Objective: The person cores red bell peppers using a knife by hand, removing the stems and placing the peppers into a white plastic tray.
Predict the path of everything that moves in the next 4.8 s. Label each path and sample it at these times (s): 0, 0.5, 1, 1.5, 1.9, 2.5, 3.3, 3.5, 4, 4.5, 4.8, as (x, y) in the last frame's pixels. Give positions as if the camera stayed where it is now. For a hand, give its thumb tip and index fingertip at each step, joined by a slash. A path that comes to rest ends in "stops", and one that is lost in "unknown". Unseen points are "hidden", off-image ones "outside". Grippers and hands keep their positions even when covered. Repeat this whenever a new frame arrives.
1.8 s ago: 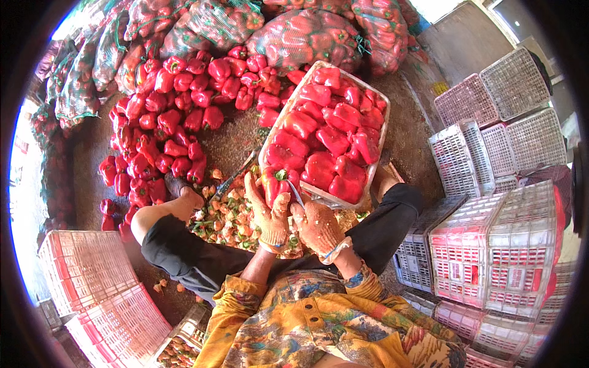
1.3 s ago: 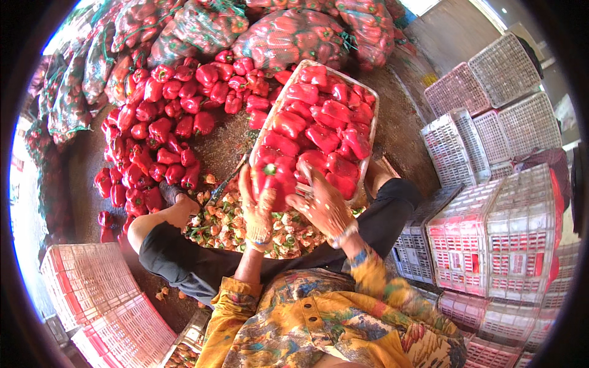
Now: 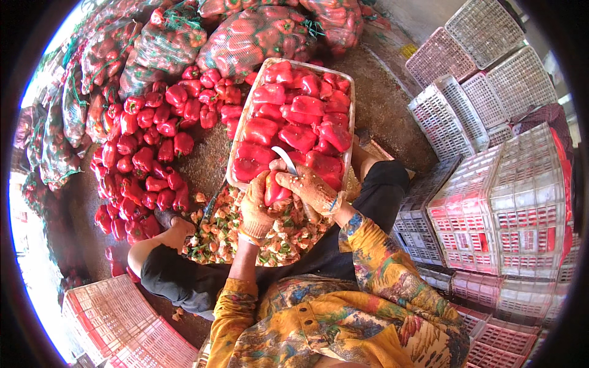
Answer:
curved knife: (289, 164) (318, 178) (300, 192) (320, 142) (354, 138) (304, 131) (316, 130) (324, 133) (309, 129) (264, 162) (284, 168)
red bell pepper: (277, 188) (265, 182) (275, 181) (291, 141) hidden hidden hidden hidden hidden hidden hidden
red bell pepper: hidden hidden hidden hidden hidden hidden (163, 150) (166, 154) (187, 170) (234, 177) (270, 206)
left hand: (289, 198)/(267, 172) (240, 187)/(247, 177) (252, 194)/(262, 183) (274, 139)/(268, 130) (295, 164)/(283, 135) (285, 127)/(273, 115) (180, 159)/(179, 154) (175, 155)/(163, 154) (184, 168)/(186, 167) (243, 192)/(217, 161) (247, 202)/(264, 179)
right hand: (278, 176)/(273, 168) (298, 195)/(295, 183) (282, 194)/(286, 179) (319, 158)/(321, 132) (341, 139)/(338, 135) (294, 131)/(288, 138) (304, 131)/(303, 134) (317, 138)/(314, 138) (301, 130)/(301, 134) (269, 167)/(259, 179) (282, 192)/(272, 170)

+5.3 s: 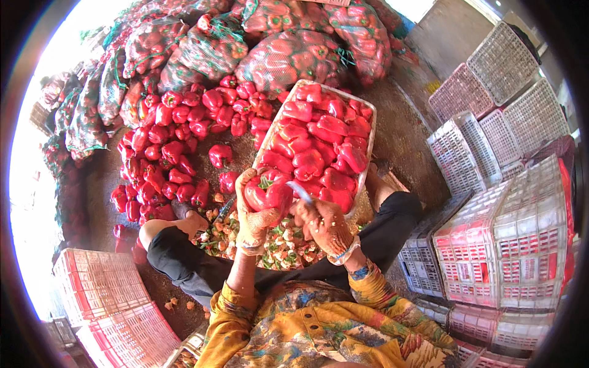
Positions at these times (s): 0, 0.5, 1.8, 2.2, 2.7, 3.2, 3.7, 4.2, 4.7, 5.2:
curved knife: (302, 193) (286, 225) (308, 188) (290, 198) (301, 191) (304, 202) (334, 166) (353, 142) (343, 112) (346, 122)
red bell pepper: (268, 192) (254, 193) (280, 196) (284, 226) (273, 205) (261, 197) (279, 196) (321, 146) hidden hidden
left hand: (277, 214)/(256, 170) (245, 201)/(241, 171) (295, 211)/(271, 182) (302, 237)/(282, 206) (255, 200)/(265, 187) (226, 198)/(239, 181) (271, 213)/(273, 211) (311, 168)/(317, 148) (334, 144)/(328, 125) (342, 152)/(335, 132)
right hand: (300, 208)/(297, 210) (286, 228)/(287, 227) (298, 200)/(303, 177) (285, 215)/(283, 201) (286, 207)/(282, 193) (285, 216)/(297, 193) (295, 207)/(301, 190) (355, 153)/(366, 137) (341, 114)/(345, 115) (347, 125)/(350, 129)

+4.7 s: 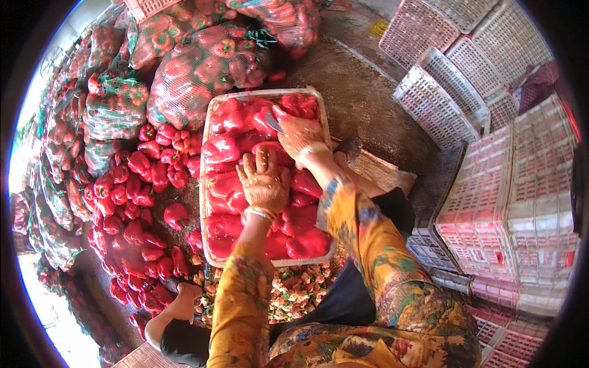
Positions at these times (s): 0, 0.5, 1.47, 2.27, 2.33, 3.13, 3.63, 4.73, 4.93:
curved knife: (274, 123) (284, 132) (293, 138) (237, 247) (239, 265) (240, 260) (226, 254) (269, 260) (288, 270)
red bell pepper: (176, 216) (176, 216) hidden (197, 274) (200, 277) (216, 278) (212, 255) (223, 251) (223, 250)
left hand: (279, 171)/(263, 150) (293, 174)/(275, 152) (206, 176)/(203, 177) (180, 292)/(180, 270) (187, 296)/(184, 274) (210, 295)/(204, 277) (202, 258)/(194, 263) (196, 249)/(203, 245) (197, 254)/(204, 243)
right hand: (272, 129)/(278, 124) (287, 136)/(293, 137) (292, 146)/(300, 147) (242, 220)/(238, 211) (226, 267)/(221, 259) (232, 274)/(237, 275) (222, 267)/(224, 260) (262, 275)/(262, 268) (281, 281)/(278, 270)

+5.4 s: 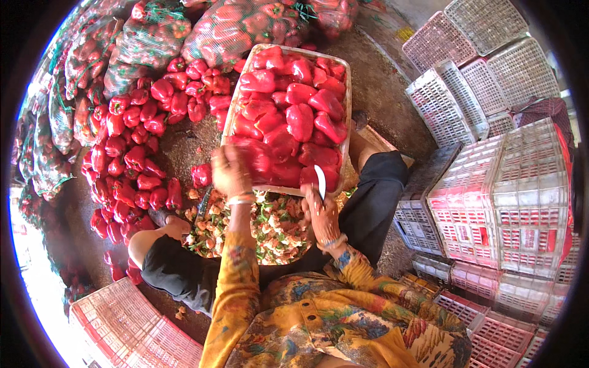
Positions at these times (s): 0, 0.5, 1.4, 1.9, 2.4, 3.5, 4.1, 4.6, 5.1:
curved knife: (320, 182) (242, 129) (252, 127) (250, 132) (226, 176) (295, 146) (300, 146) (304, 147) (329, 169)
long red bell pepper: (174, 193) (174, 193) (171, 188) (179, 193) (200, 174) (274, 146) (289, 144) (291, 160) (287, 142)
left hand: (230, 145)/(227, 145) (246, 182)/(232, 176) (186, 195)/(179, 194) (177, 188)/(177, 187) (185, 174)/(190, 162) (280, 148)/(270, 136) (267, 139)/(276, 132) (281, 146)/(286, 134) (309, 158)/(283, 134)
right hand: (307, 192)/(300, 192) (235, 134)/(243, 139) (248, 137)/(249, 143) (244, 142)/(247, 149) (233, 185)/(241, 184) (285, 163)/(289, 151) (298, 162)/(296, 139) (301, 163)/(294, 156) (320, 183)/(316, 173)

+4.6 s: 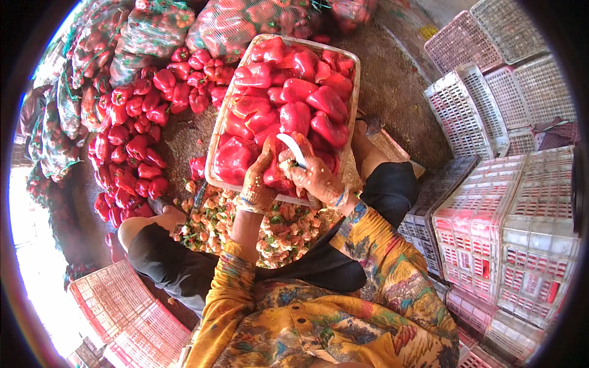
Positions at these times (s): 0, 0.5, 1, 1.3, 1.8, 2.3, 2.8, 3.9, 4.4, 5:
curved knife: (294, 152) (319, 179) (273, 128) (263, 136) (268, 126) (283, 140) (268, 131) hidden (294, 127) (322, 133)
long red bell pepper: (280, 166) (278, 145) (262, 170) hidden hidden hidden hidden hidden hidden hidden
red bell pepper: (198, 167) (198, 167) (198, 167) (198, 167) (198, 167) (208, 165) (177, 166) hidden hidden hidden
left hand: (269, 150)/(278, 136) (301, 163)/(274, 136) (266, 181)/(236, 163) (265, 181)/(246, 156) (241, 171)/(236, 161) (217, 164)/(202, 161) (166, 170)/(173, 159) (280, 172)/(273, 162) (243, 162)/(239, 155) (129, 176)/(120, 182)
right hand: (289, 170)/(283, 162) (307, 195)/(304, 182) (267, 134)/(263, 141) (255, 146)/(263, 156) (265, 134)/(268, 141) (277, 147)/(280, 150) (263, 138)/(269, 142) (274, 135)/(283, 146) (287, 134)/(294, 137) (313, 139)/(320, 135)

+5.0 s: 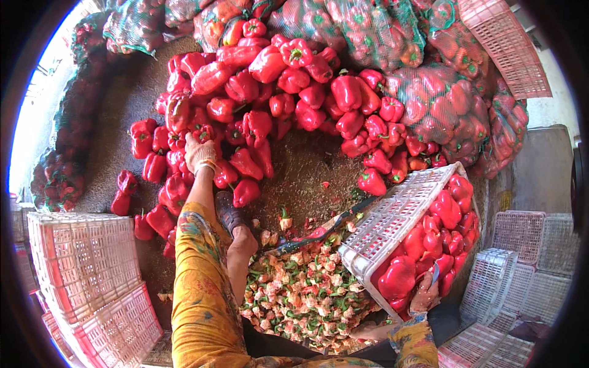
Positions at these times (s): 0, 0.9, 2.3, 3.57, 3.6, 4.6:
curved knife: (435, 273) (431, 280) (414, 296) (461, 301) (464, 303) (425, 309)
red bell pepper: (202, 133) (406, 265) (415, 274) (422, 297) (422, 297) (439, 273)
left hand: (211, 139)/(192, 133) (406, 274)/(410, 249) (406, 271)/(413, 254) (413, 302)/(423, 295) (415, 298)/(424, 291) (431, 278)/(435, 263)
right hand: (429, 275)/(429, 270) (424, 288)/(420, 280) (405, 310)/(414, 286) (459, 300)/(456, 292) (463, 303)/(459, 294) (417, 316)/(416, 310)

